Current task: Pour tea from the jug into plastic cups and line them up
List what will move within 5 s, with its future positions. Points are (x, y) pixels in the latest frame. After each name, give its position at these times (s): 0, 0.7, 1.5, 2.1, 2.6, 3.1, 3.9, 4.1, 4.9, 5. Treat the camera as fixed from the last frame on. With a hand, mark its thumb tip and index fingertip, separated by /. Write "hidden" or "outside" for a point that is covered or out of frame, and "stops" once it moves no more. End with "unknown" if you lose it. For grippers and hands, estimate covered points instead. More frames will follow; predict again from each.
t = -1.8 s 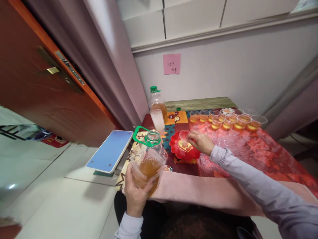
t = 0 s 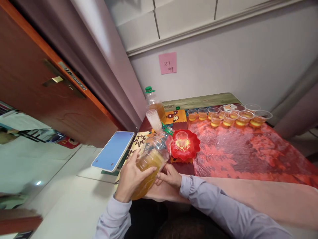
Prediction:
open clear tea jug with green handle: (150, 165) (153, 162) (154, 161) stops
left hand: (154, 166)/(142, 149) (156, 163)/(145, 146) (158, 163)/(148, 146) (158, 162)/(148, 146) (158, 161)/(149, 146) (158, 161)/(148, 144) (158, 160)/(148, 144) stops
right hand: (156, 177)/(153, 176) (156, 174)/(151, 177) (158, 173)/(150, 175) (158, 173)/(150, 176) stops

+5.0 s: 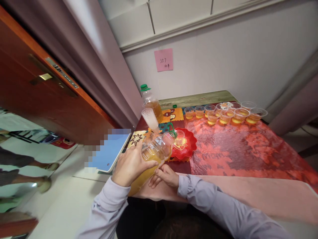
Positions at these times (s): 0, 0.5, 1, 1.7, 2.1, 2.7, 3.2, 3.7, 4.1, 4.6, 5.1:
left hand: (154, 160)/(145, 142) (154, 160)/(145, 142) (154, 160)/(145, 142) (155, 160)/(145, 142) (154, 160)/(144, 142) (154, 160)/(144, 142) (154, 160)/(144, 142) (155, 160)/(145, 142) (154, 159)/(146, 143) (155, 159)/(145, 142) (149, 166)/(134, 148)
right hand: (154, 171)/(145, 177) (154, 171)/(145, 177) (154, 172)/(146, 177) (154, 171)/(147, 178) (154, 171)/(146, 177) (154, 171)/(146, 177) (154, 171)/(146, 177) (154, 171)/(146, 177) (155, 170)/(145, 176) (154, 170)/(146, 176) (152, 175)/(154, 166)

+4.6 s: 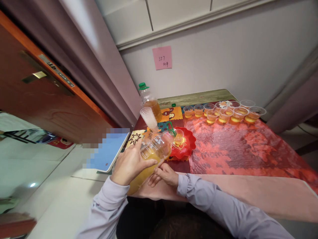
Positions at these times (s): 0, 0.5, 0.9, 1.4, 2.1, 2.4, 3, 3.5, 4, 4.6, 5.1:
open clear tea jug with green handle: (150, 159) (147, 158) (140, 164) (138, 164) (136, 165) (137, 165) (135, 165) (135, 167) (138, 164) stops
clear plastic cup: (178, 137) (178, 137) (178, 137) (177, 137) (176, 133) (191, 116) (199, 116) stops
clear plastic cup: hidden hidden hidden hidden hidden hidden hidden hidden (152, 132) (176, 139) (177, 138)
left hand: (154, 159)/(144, 142) (148, 166)/(132, 148) (140, 175)/(123, 160) (140, 176)/(120, 162) (139, 175)/(119, 162) (138, 174)/(118, 162) (137, 174)/(117, 162) (138, 175)/(119, 163) (140, 175)/(120, 162) (141, 173)/(121, 160) (142, 171)/(122, 158)
right hand: (153, 170)/(145, 176) (151, 175)/(153, 166) (158, 175)/(157, 168) (176, 142)/(180, 129) (172, 135)/(177, 127) (189, 116)/(195, 113) (195, 115)/(202, 113) (172, 125)/(172, 121) (154, 137)/(155, 137) (180, 142)/(179, 135) (175, 141)/(181, 125)

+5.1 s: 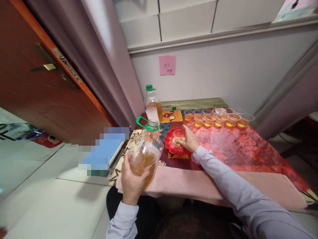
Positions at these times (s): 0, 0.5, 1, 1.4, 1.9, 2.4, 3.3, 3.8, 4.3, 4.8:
open clear tea jug with green handle: (145, 157) (146, 156) (148, 155) (149, 161) (153, 157) (154, 156) stops
left hand: (148, 164)/(128, 152) (149, 163)/(129, 151) (151, 164)/(132, 150) (154, 162)/(142, 142) (156, 160)/(147, 140) (157, 158)/(148, 138) (162, 155)/(155, 137) stops
right hand: (177, 140)/(183, 125) (178, 140)/(184, 126) (160, 163)/(155, 156) (160, 169)/(156, 155) (162, 167)/(156, 164) (161, 166)/(156, 163) (162, 164)/(156, 164) stops

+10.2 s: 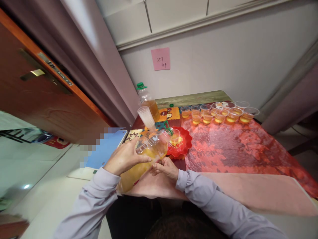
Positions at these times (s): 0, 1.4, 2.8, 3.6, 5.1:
open clear tea jug with green handle: (146, 158) (137, 162) (134, 163) stops
clear plastic cup: (174, 137) (174, 137) (184, 116) (184, 116) hidden
left hand: (150, 157)/(144, 141) (137, 171)/(118, 156) (135, 171)/(115, 158) stops
right hand: (152, 167)/(149, 167) (175, 154)/(174, 151) (180, 117)/(186, 112) (177, 114)/(185, 109) (144, 103)/(146, 104)

